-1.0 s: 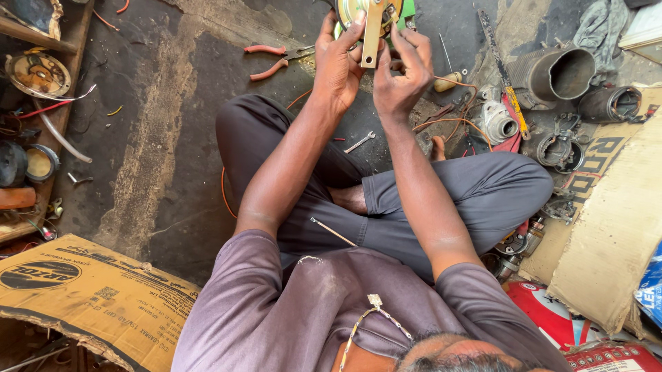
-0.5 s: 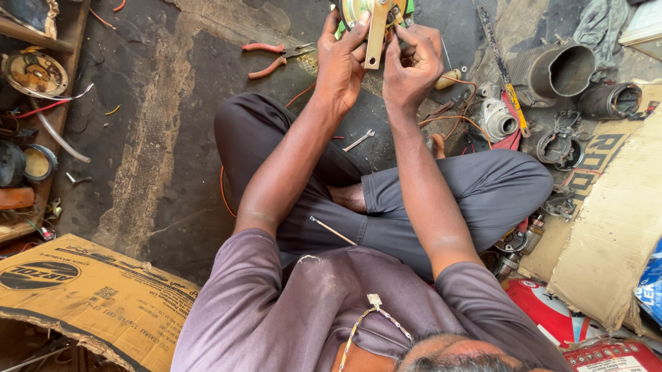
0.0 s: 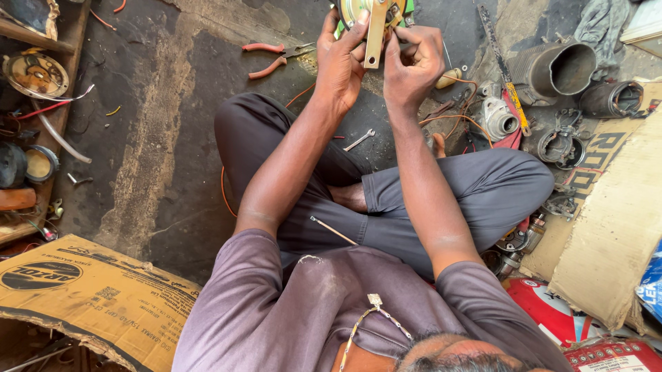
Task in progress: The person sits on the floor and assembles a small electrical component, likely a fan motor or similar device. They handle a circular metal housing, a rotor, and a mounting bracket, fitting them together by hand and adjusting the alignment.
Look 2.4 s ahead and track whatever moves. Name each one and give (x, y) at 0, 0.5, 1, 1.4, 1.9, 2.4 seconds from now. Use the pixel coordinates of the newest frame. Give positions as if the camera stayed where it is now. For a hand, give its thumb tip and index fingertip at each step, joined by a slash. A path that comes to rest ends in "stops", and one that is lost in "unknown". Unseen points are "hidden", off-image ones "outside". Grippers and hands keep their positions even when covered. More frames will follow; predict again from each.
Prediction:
right hand: (391, 33)/(396, 30) (394, 47)/(399, 32) (402, 41)/(392, 39) (393, 37)/(394, 32) (395, 37)/(400, 34) (400, 38)/(399, 41)

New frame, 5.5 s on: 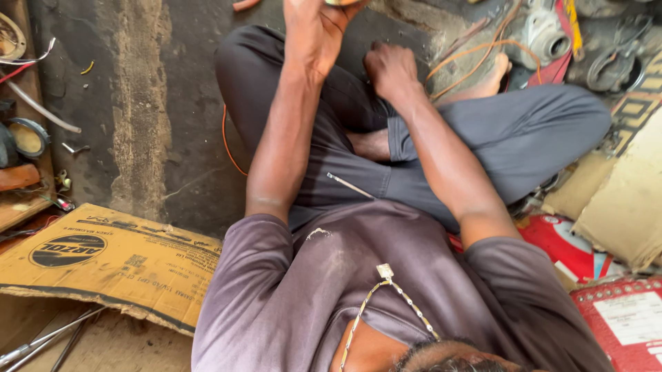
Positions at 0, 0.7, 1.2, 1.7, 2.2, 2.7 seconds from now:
round brass-coloured metal housing with mounting bracket: (339, 2) outside outside outside outside outside
small silver open-ended wrench: hidden hidden (399, 30) (458, 1) (401, 28) (368, 49)
right hand: (376, 71)/(375, 71) (382, 73)/(380, 63) (398, 24)/(397, 27) outside (404, 27)/(398, 29) (369, 47)/(365, 46)

